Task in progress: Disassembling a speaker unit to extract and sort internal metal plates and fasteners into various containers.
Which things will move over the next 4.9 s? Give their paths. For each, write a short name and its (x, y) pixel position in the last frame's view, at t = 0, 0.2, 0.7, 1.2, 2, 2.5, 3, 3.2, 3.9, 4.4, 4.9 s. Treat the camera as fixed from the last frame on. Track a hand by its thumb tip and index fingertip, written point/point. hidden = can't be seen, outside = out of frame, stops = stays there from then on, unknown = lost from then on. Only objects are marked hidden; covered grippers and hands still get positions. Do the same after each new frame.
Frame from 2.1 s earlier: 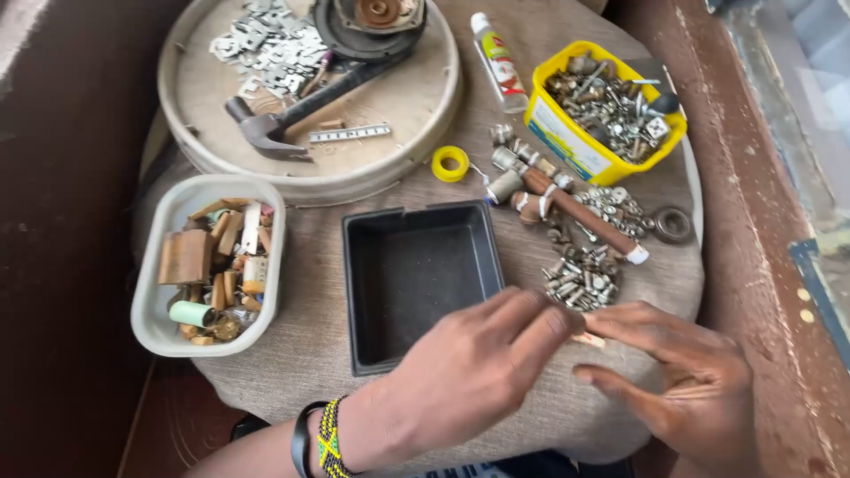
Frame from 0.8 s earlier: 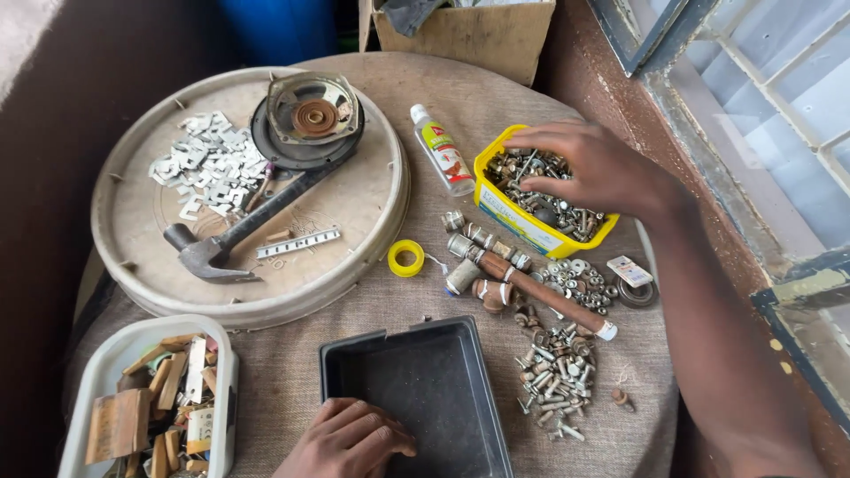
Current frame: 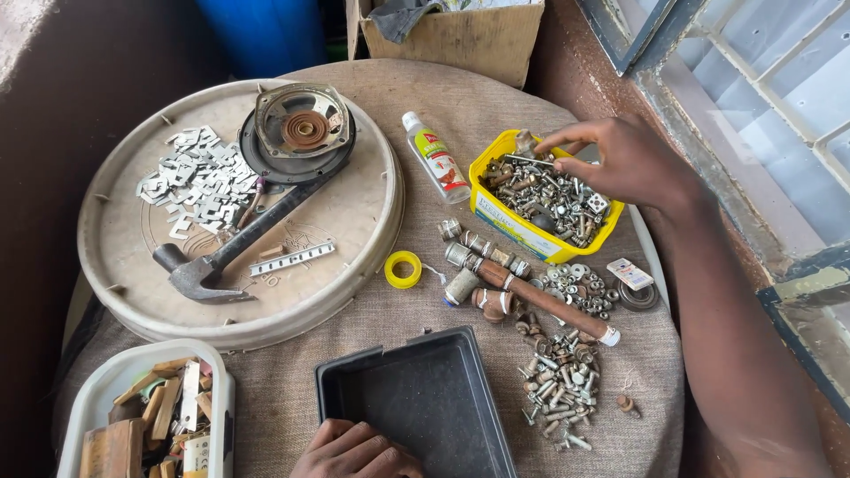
black square plastic tray: (412, 414) (412, 414) (412, 414) (412, 414) (412, 414) (434, 416) (428, 424) (432, 418) stops
small silver speaker with copper centre: (303, 123) (303, 123) (303, 123) (303, 123) (303, 123) (303, 123) (303, 123) (286, 131) (311, 71) (374, 141) (343, 188)
left hand: (412, 454)/(407, 473) (412, 447)/(404, 476) (415, 442)/(411, 463) (400, 436)/outside (420, 445)/outside (403, 444)/(423, 444) (418, 381)/(433, 354) (426, 392)/(432, 367) (425, 408)/(427, 380) (396, 371)/(411, 356) (410, 370)/(419, 355)
right hand: (553, 168)/(536, 151) (560, 177)/(539, 159) (595, 230)/(572, 160) (517, 185)/(506, 159) (515, 170)/(513, 159) (551, 179)/(538, 164) (343, 229)/(324, 207) (283, 186)/(245, 95) (285, 103)/(280, 22) (358, 203)/(319, 121) (318, 196)/(328, 159)

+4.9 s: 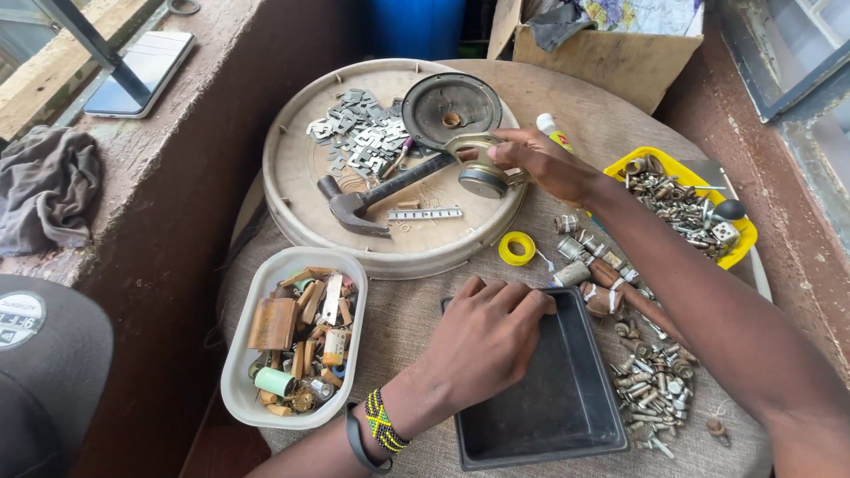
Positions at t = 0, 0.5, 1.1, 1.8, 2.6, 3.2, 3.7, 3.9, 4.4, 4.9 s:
small silver speaker with copper centre: (485, 162) (484, 177) (492, 174) (492, 174) (492, 174) (492, 174) (568, 84) (574, 81) (557, 93) (578, 96)
large black speaker: (450, 113) (450, 113) (450, 110) (478, 84) (477, 98) (488, 105) stops
claw hammer: (386, 190) (386, 190) (386, 190) (386, 190) (386, 190) (386, 190) (386, 190) (386, 190) (406, 178) (398, 165)
left hand: (535, 319)/(546, 309) (534, 322)/(539, 315) (524, 331)/(531, 324) (526, 328)/(533, 323) (361, 162)/(372, 192) (422, 121)/(408, 103) (429, 106)/(429, 87) (401, 104)/(407, 110) (407, 167)/(409, 171) (409, 169)/(408, 169)
right hand: (493, 155)/(484, 133) (479, 221)/(456, 163) (474, 105)/(488, 105) (506, 85)/(500, 81) (504, 83)/(502, 88) (510, 163)/(524, 145) (601, 90)/(595, 74) (605, 82)/(603, 78) (584, 96)/(578, 94) (604, 107)/(607, 106)

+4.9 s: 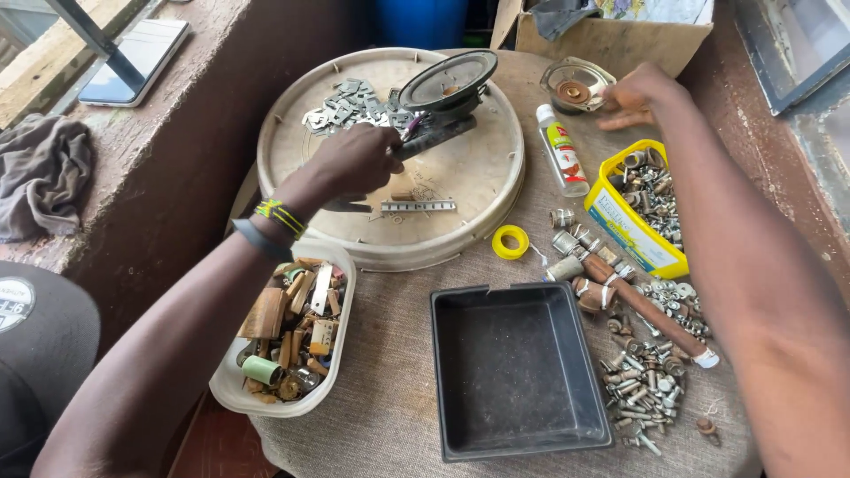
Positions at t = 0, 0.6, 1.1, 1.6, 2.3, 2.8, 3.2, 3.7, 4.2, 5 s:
large black speaker: (448, 84) (448, 84) (448, 84) (448, 84) (455, 119) (455, 114) (456, 117) (469, 90) (523, 125) (539, 182)
claw hammer: (385, 158) (427, 173) (628, 56) (707, 102) (682, 149) (677, 147) stops
purple and white toothbrush: hidden hidden hidden hidden hidden hidden hidden (342, 133) (325, 167) (330, 151)
left hand: (398, 162)/(398, 162) (466, 137)/(462, 159) (556, 106)/(561, 86) (533, 128)/(550, 116) (414, 96)/(431, 83) (380, 150)/(368, 151) (380, 144)/(369, 133) (303, 151)/(285, 139) (420, 184)/(398, 131) (373, 182)/(388, 181)
right hand: (602, 99)/(607, 98) (481, 113)/(473, 105) (675, 70)/(677, 54) (728, 156)/(735, 159) (731, 182)/(713, 185) (588, 137)/(597, 112) (471, 163)/(435, 116) (475, 113)/(464, 92) (537, 127)/(523, 123) (573, 182)/(548, 176)

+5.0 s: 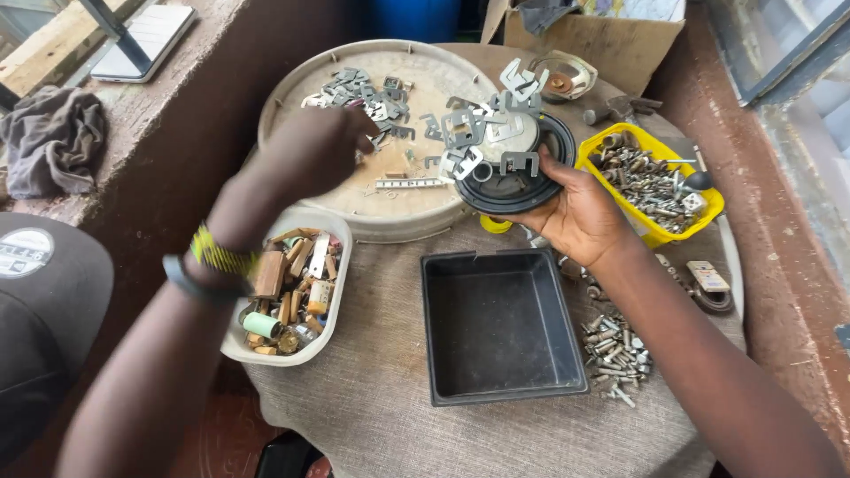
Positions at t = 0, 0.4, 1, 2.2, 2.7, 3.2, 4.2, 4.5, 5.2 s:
black square plastic tray: (502, 325) (502, 325) (517, 360) (486, 402) stops
large black speaker: (514, 157) (498, 176) (501, 211) (494, 249) (488, 244) stops
E-shaped metal plate: (519, 163) (509, 177) (515, 224) (511, 271) (507, 271) (507, 278) (492, 323) stops
left hand: (358, 152)/(373, 153) (436, 274)/(449, 258) (454, 294)/(443, 293) (452, 264)/(440, 240) (448, 272)/(432, 251) (454, 274)/(425, 234) (455, 273)/(468, 257) (452, 260)/(456, 229) (494, 250)/(495, 213)
right hand: (542, 152)/(521, 149) (533, 166)/(514, 162) (534, 218)/(518, 201) (533, 274)/(549, 221) (530, 262)/(528, 213) (523, 286)/(522, 265) (525, 306)/(520, 299) (518, 240)/(518, 209) (511, 219)/(504, 211)

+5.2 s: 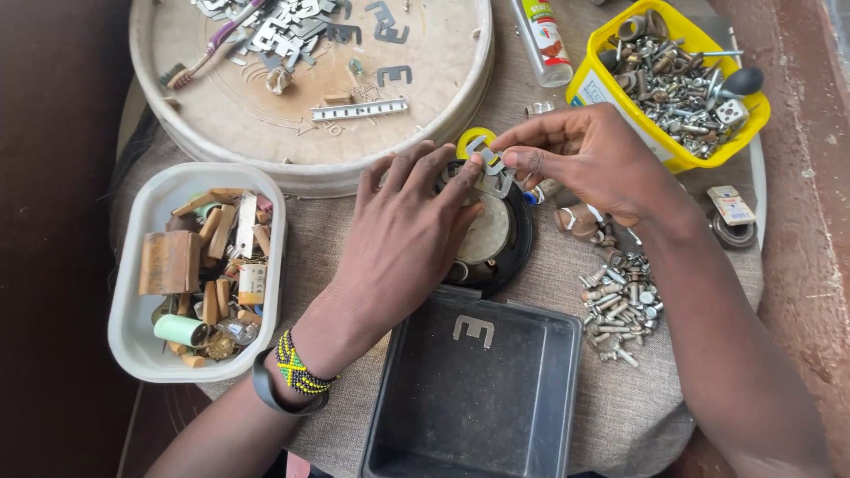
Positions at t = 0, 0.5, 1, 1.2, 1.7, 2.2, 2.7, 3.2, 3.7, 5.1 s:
black square plastic tray: (475, 392) (475, 392) (486, 395) (500, 373) stops
E-shaped metal plate: (497, 165) (531, 150) (531, 152) (531, 153) (550, 183) (541, 221) (533, 262) (492, 389) stops
E-shaped metal plate: hidden hidden (513, 166) (511, 166) (524, 198) (527, 217) (531, 223) (511, 190) (527, 223) (474, 357)
left hand: (481, 208)/(480, 157) (480, 210)/(479, 163) (520, 307)/(517, 300) (524, 294)/(513, 280) (541, 245)/(508, 200) (519, 224)/(520, 248) (523, 236)/(515, 266) (498, 208)/(494, 223) (479, 190)/(481, 206) (438, 122)/(462, 103)
right hand: (502, 161)/(491, 148) (539, 136)/(527, 130) (541, 136)/(529, 130) (540, 136)/(529, 129) (561, 172)/(546, 156) (554, 200)/(548, 188) (566, 239)/(560, 242) (524, 326)/(498, 301) (550, 225)/(545, 206) (501, 159)/(485, 145)

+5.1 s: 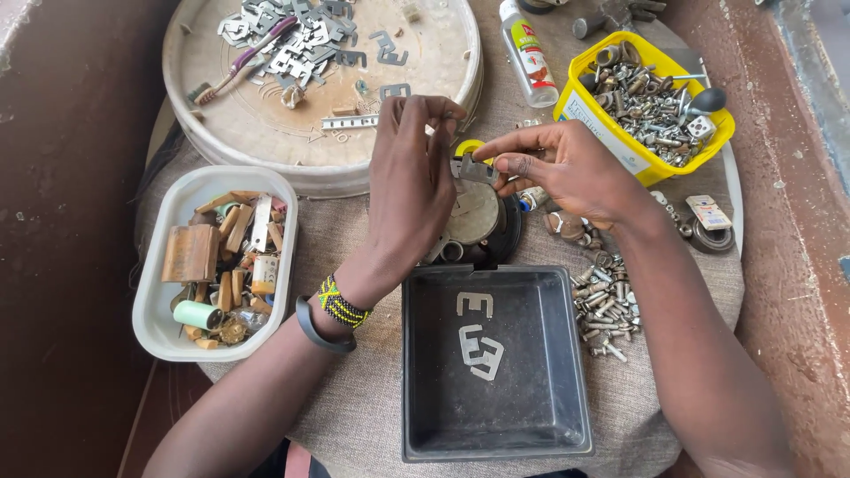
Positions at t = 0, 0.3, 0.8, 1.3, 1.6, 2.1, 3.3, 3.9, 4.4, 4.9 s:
E-shaped metal plate: (471, 169) (478, 168) (508, 295) (489, 344) stops
E-shaped metal plate: hidden hidden hidden (526, 156) (504, 235) (483, 301) stops
E-shaped metal plate: hidden hidden hidden hidden hidden (476, 168) (484, 291) (497, 375) stops
E-shaped metal plate: hidden hidden hidden hidden hidden hidden hidden (464, 197) (486, 202) (509, 187)
left hand: (437, 128)/(458, 112) (446, 138)/(464, 123) (456, 124)/(466, 118) (508, 160)/(510, 157) (448, 123)/(476, 155) (469, 147)/(447, 157) (462, 140)/(441, 154) (454, 139)/(437, 150) (464, 145)/(447, 150) (461, 148)/(446, 148)
right hand: (494, 165)/(480, 154) (515, 143)/(486, 149) (512, 278)/(487, 252) (530, 178)/(540, 148) (519, 225)/(511, 215) (488, 170)/(489, 155) (502, 260)/(483, 255) (474, 215)/(473, 188) (499, 212)/(506, 205) (523, 180)/(520, 169)

